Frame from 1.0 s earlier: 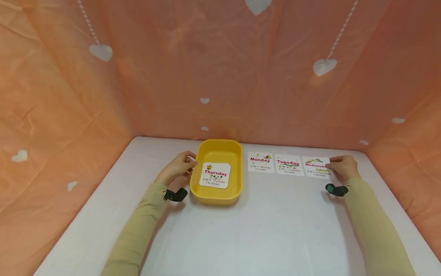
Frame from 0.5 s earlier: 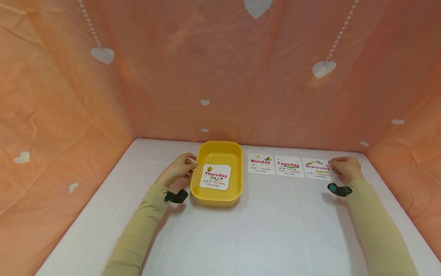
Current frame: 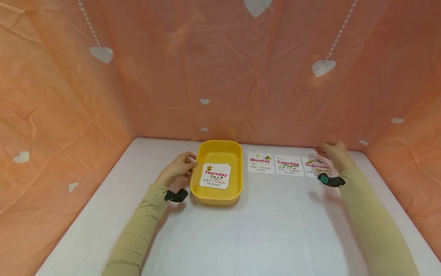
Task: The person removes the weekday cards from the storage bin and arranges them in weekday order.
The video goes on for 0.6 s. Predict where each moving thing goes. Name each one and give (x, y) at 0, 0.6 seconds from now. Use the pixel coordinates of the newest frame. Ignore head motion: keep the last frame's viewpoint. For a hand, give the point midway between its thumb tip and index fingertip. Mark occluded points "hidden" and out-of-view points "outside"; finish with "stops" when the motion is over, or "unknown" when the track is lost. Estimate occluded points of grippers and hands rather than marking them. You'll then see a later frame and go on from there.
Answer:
right hand: (316, 142) (274, 133)

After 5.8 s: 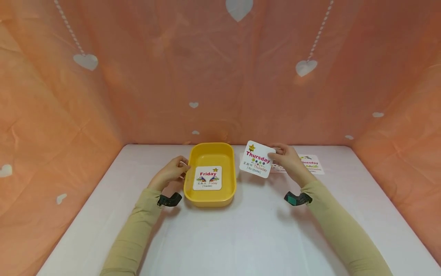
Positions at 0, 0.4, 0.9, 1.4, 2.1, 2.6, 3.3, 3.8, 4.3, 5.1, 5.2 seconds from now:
Thursday card: (257, 159) (261, 171) (263, 180) (261, 184) (257, 183) (253, 184) (252, 184) (253, 182) (254, 182) (251, 178) (251, 178)
right hand: (266, 150) (269, 161) (271, 168) (270, 171) (267, 174) (265, 176) (263, 176) (263, 176) (263, 176) (260, 166) (257, 163)

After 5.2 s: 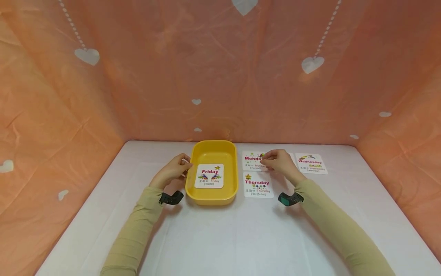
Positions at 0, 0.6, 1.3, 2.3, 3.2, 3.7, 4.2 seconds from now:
right hand: (259, 161) (232, 148) (214, 151) (215, 153) (212, 151) (212, 159) (212, 164)

